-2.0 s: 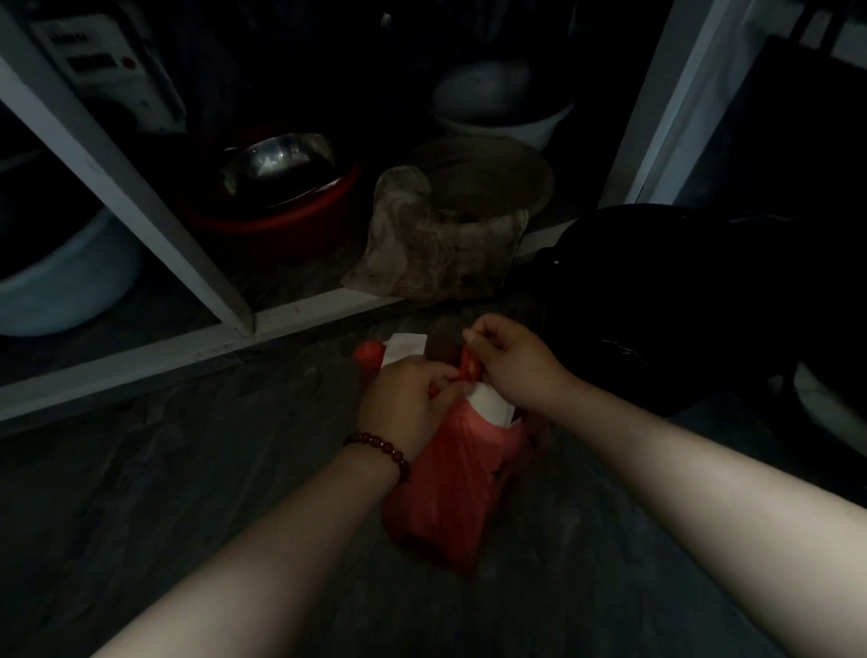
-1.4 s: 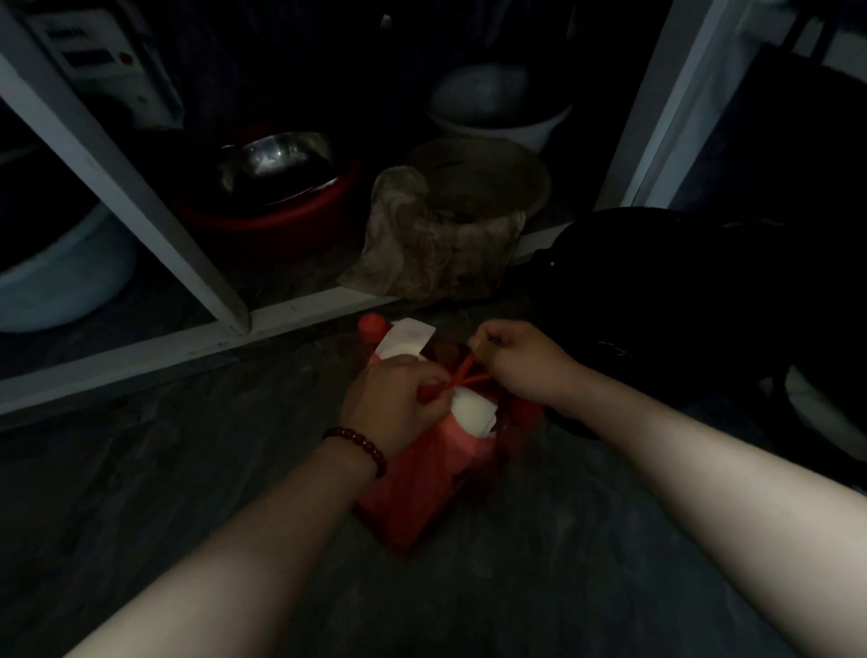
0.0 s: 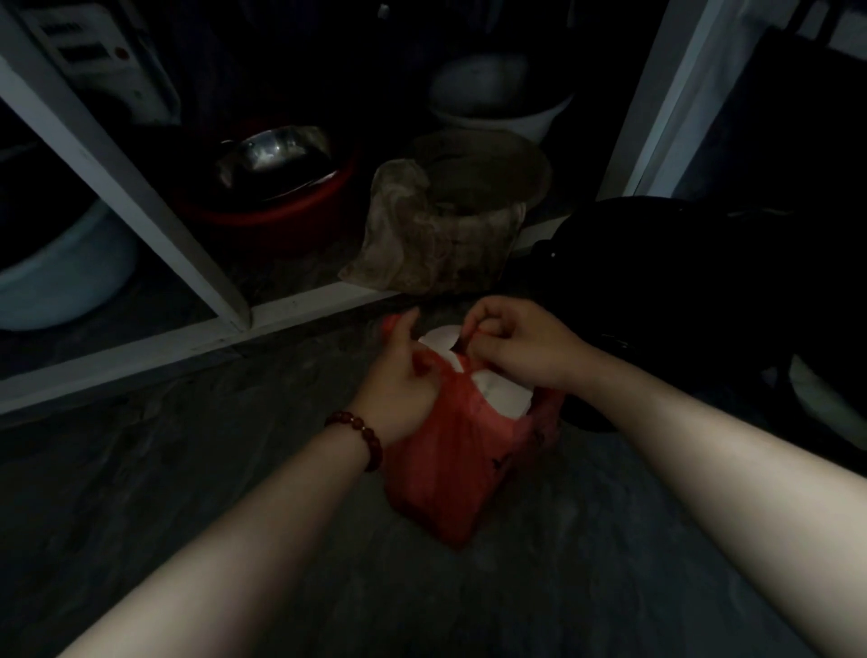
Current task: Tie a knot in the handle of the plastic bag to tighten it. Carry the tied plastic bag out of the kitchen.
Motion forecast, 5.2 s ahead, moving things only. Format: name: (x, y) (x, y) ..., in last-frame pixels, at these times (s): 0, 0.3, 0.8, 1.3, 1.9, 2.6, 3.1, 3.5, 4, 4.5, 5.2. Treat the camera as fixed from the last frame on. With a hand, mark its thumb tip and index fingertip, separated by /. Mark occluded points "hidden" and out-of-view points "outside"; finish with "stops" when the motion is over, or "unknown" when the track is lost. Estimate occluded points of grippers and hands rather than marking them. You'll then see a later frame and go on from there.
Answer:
red plastic bag of trash: (457, 437) (457, 412) (454, 422) (459, 363) hidden hidden hidden hidden hidden hidden hidden
left hand: (449, 363)/(415, 305) (442, 332)/(402, 301) (442, 327)/(425, 273) (460, 287)/(464, 276) unknown
right hand: (470, 345)/(464, 341) (461, 334)/(456, 322) (444, 320)/(445, 308) (454, 273)/(456, 255) unknown

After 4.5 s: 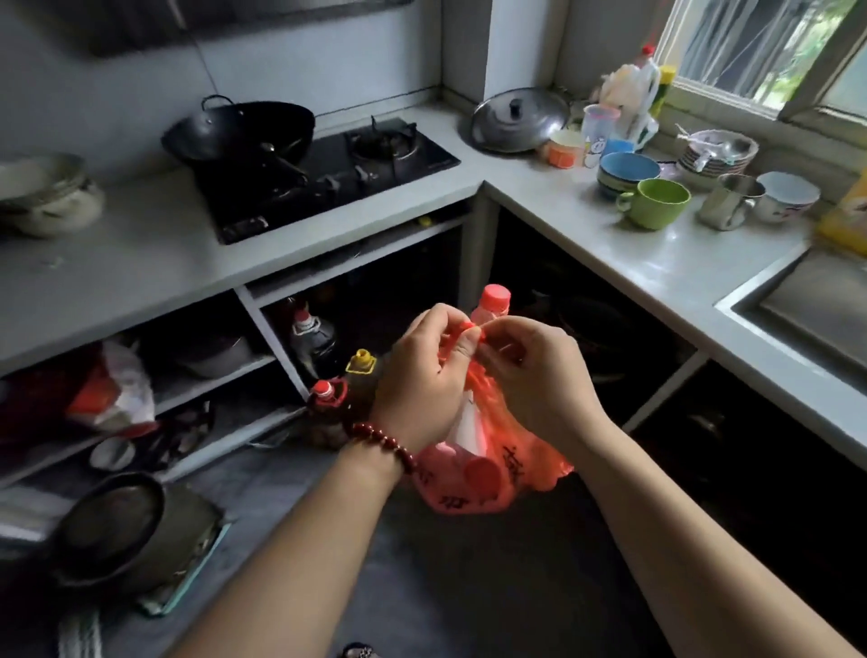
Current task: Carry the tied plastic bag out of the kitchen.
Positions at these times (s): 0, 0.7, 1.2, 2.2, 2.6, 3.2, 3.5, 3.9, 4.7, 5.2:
red plastic bag of trash: (485, 431) (119, 382) outside outside outside outside outside hidden hidden hidden
left hand: (473, 325)/(474, 335) (74, 307)/(79, 310) outside outside outside outside outside unknown
right hand: (471, 346)/(468, 343) (81, 321)/(83, 314) outside outside outside outside outside unknown

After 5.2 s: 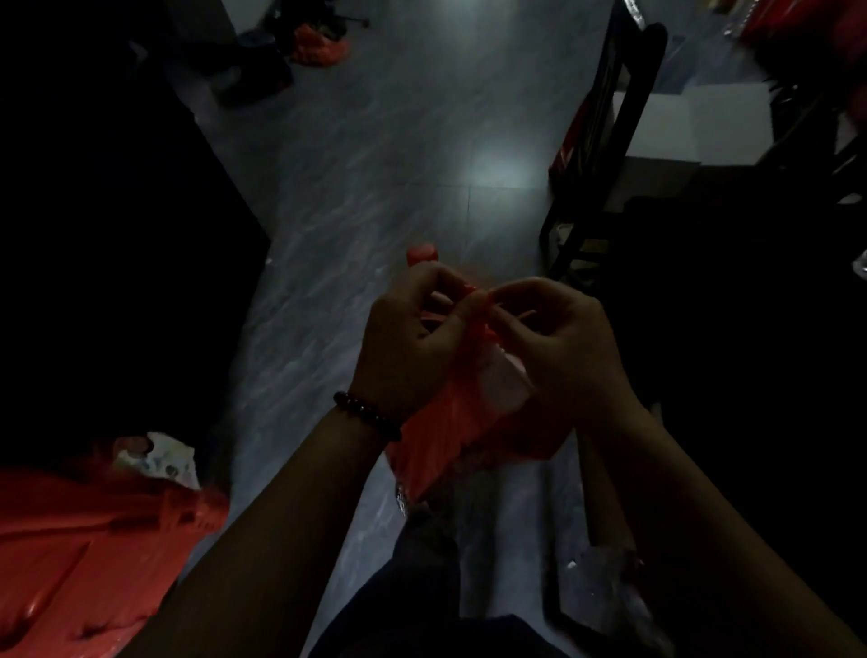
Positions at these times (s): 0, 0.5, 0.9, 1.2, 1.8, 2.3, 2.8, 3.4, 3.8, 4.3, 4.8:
red plastic bag of trash: (465, 402) (430, 154) (467, 41) outside outside outside outside outside outside outside outside
left hand: (482, 292)/(474, 293) (446, 78)/(443, 81) outside outside outside outside outside outside outside outside outside
right hand: (477, 308)/(480, 298) (447, 100)/(447, 90) outside outside outside outside outside outside outside outside outside

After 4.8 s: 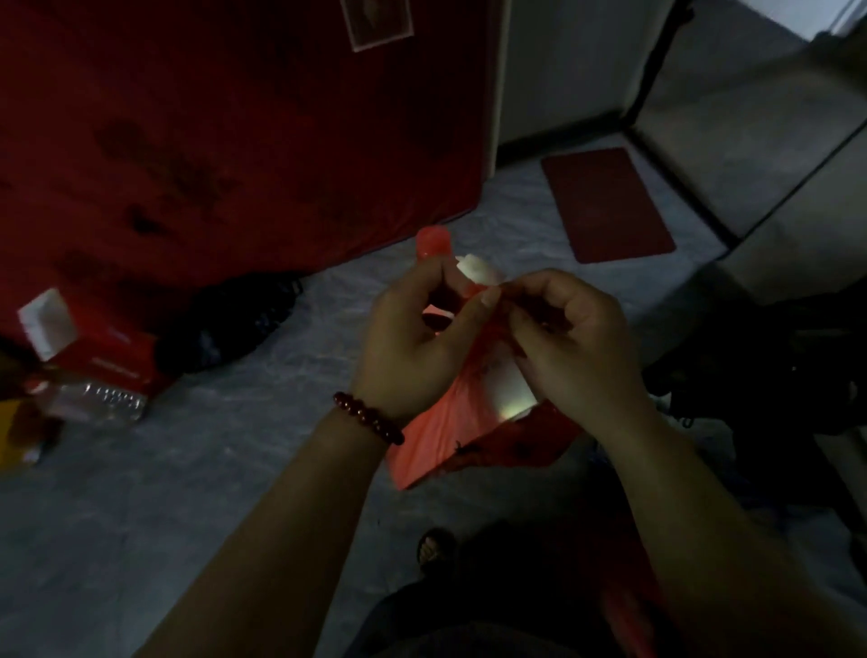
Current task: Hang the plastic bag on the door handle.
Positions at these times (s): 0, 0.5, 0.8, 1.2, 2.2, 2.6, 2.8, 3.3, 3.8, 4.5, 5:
red plastic bag of trash: (477, 400) (538, 159) (615, 53) outside outside outside outside outside outside outside outside
left hand: (491, 287)/(482, 301) (566, 74)/(555, 86) outside outside outside outside outside outside outside outside outside
right hand: (498, 301)/(490, 293) (566, 93)/(564, 80) (636, 6)/outside outside outside outside outside outside outside outside outside

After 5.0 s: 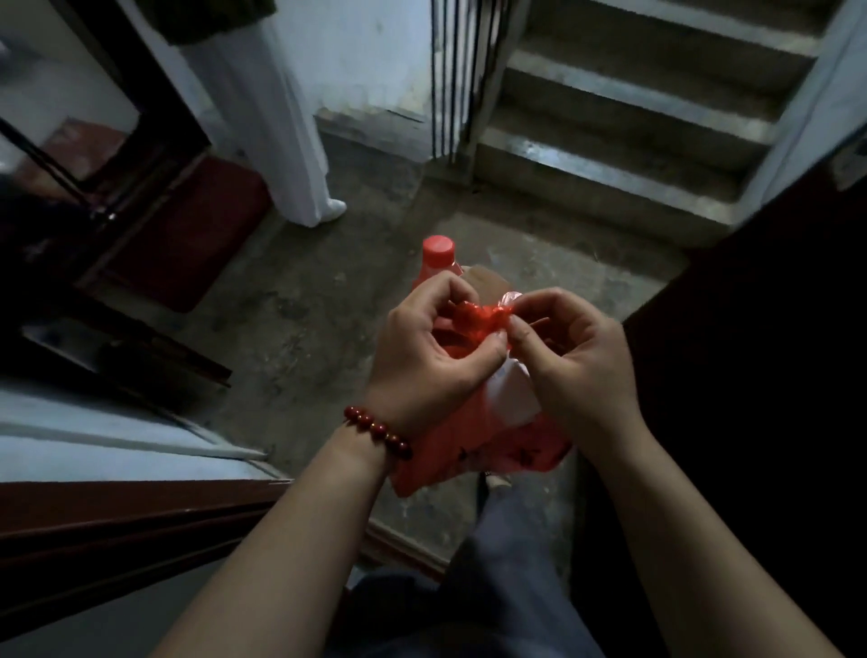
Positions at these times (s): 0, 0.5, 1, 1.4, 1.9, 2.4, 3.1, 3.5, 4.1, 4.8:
red plastic bag of trash: (485, 410) (446, 257) (364, 218) (280, 171) (217, 154) (191, 165) (212, 312) (231, 357) (282, 400) (298, 415)
left hand: (506, 332)/(482, 319) (424, 211)/(405, 220) (332, 164)/(323, 177) (243, 135)/(235, 135) (169, 137)/(159, 139) (128, 175)/(134, 171) (165, 314)/(168, 312) (193, 353)/(202, 360) (265, 407)/(265, 413) (280, 428)/(278, 432)
right hand: (502, 316)/(500, 315) (424, 213)/(425, 208) (326, 171)/(325, 165) (235, 134)/(237, 130) (160, 135)/(159, 131) (134, 171)/(127, 167) (183, 323)/(174, 330) (213, 367)/(214, 379) (269, 411)/(271, 421) (282, 430)/(281, 437)

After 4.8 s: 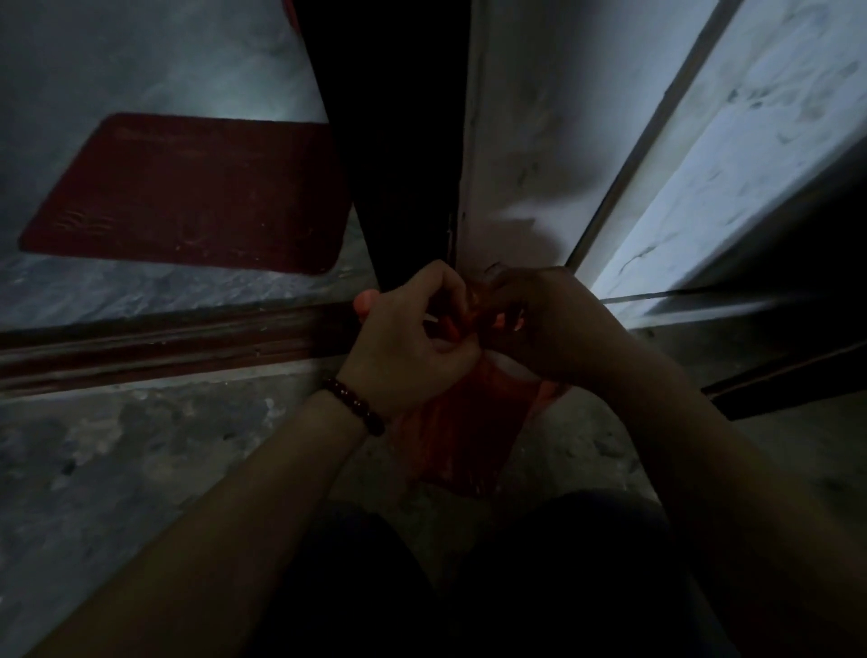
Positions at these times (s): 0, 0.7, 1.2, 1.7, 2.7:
left hand: (474, 330)/(464, 312) (466, 346)/(466, 321) (463, 346)/(463, 321) (460, 360)/(448, 355) (477, 340)/(464, 332)
right hand: (475, 336)/(462, 323) (472, 334)/(467, 327) (469, 339)/(467, 330) (465, 356)/(469, 341) (477, 342)/(476, 331)

